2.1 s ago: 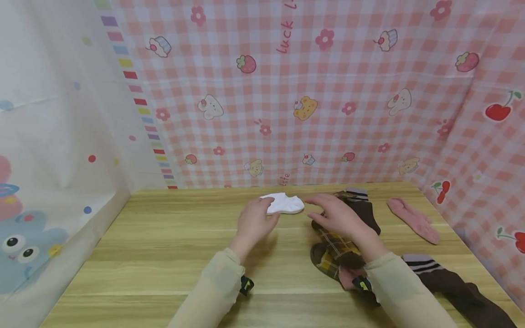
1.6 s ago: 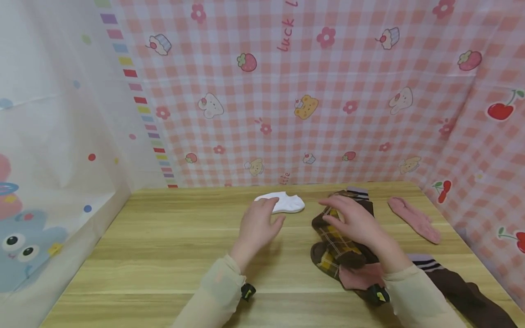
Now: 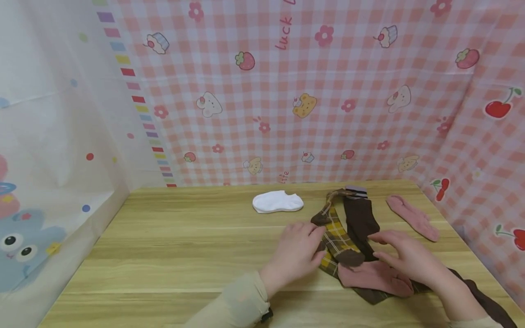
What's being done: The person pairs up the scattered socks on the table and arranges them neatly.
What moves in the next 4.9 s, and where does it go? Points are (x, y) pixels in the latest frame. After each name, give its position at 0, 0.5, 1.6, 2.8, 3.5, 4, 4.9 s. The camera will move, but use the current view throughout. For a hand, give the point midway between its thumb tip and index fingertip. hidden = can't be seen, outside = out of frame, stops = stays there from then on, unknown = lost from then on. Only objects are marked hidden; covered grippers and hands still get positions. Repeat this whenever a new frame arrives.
pink ankle sock: (376, 278) (376, 278) (373, 276) (373, 278) (368, 273) (359, 266) (328, 249)
left hand: (321, 235) (332, 246) (335, 258) (343, 267) (340, 262) (332, 256) (302, 237)
right hand: (365, 243) (373, 249) (378, 264) (378, 267) (375, 258) (369, 251) (340, 238)

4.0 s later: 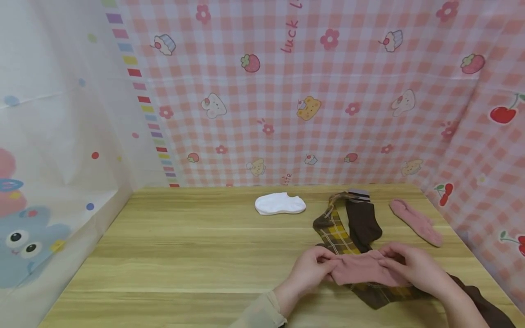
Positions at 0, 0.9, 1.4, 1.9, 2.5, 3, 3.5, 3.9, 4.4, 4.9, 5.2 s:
pink ankle sock: (366, 269) (335, 251) (312, 240) (298, 234) (291, 229) (286, 225) (284, 228) stops
left hand: (335, 259) (304, 240) (286, 230) (275, 225) (266, 220) (262, 218) (261, 221) stops
right hand: (371, 255) (343, 241) (323, 231) (309, 223) (303, 218) (298, 215) (295, 219) stops

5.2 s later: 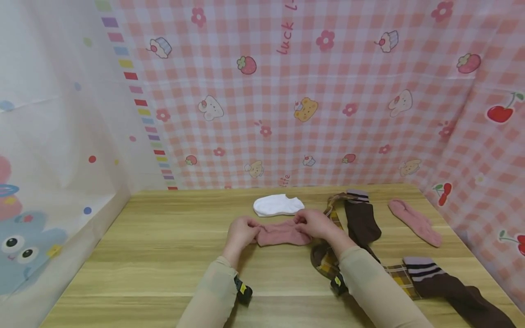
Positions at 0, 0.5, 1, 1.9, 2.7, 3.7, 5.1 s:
left hand: (259, 226) (257, 225) (258, 220) (267, 218) (283, 227) (298, 237) (316, 243)
right hand: (293, 222) (296, 220) (301, 221) (317, 218) (341, 219) (383, 215) (408, 231)

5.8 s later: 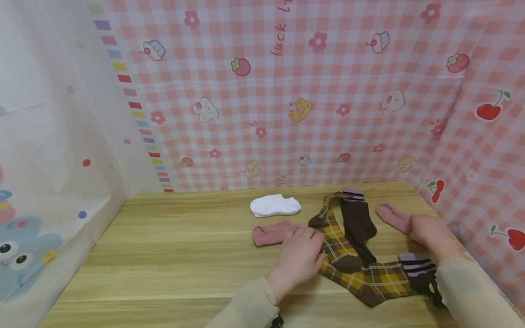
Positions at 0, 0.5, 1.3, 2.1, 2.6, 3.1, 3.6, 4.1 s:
pink ankle sock: (400, 220) (391, 218) (363, 214) (355, 242) (358, 249) stops
left hand: (319, 243) (327, 243) (328, 236) (321, 233) (326, 234) stops
right hand: (405, 229) (397, 224) (369, 211) (365, 238) (369, 250) (368, 254) (372, 245) (375, 251)

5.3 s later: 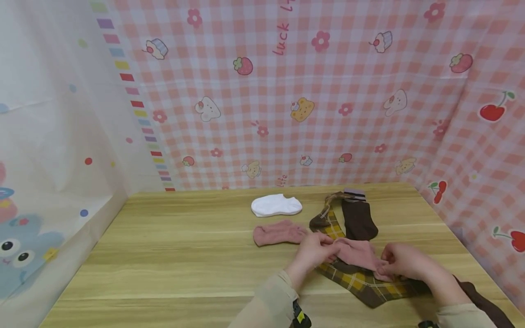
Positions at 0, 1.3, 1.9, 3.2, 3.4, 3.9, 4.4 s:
pink ankle sock: (359, 253) (351, 235) (338, 231) (302, 223) (296, 221) (286, 221) (282, 225)
left hand: (335, 242) (317, 228) (305, 224) (275, 214) (269, 212) (259, 213) (256, 218)
right hand: (375, 261) (369, 227) (359, 224) (326, 218) (320, 214) (308, 214) (302, 217)

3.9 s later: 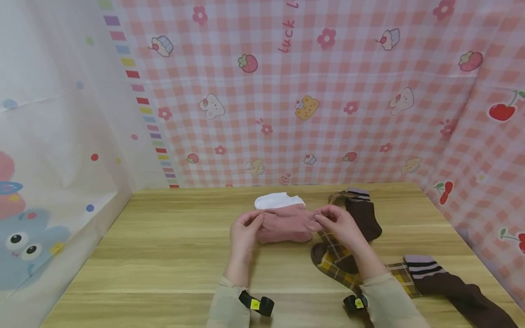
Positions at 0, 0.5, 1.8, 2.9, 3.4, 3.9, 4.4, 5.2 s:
pink ankle sock: (290, 220) (285, 224) stops
left hand: (262, 211) (259, 216) (257, 224) (258, 213) (272, 222) (281, 236) (278, 243) (277, 238)
right hand: (311, 213) (305, 216) (300, 220) (303, 217) (297, 223) (292, 231) (291, 237) (289, 236)

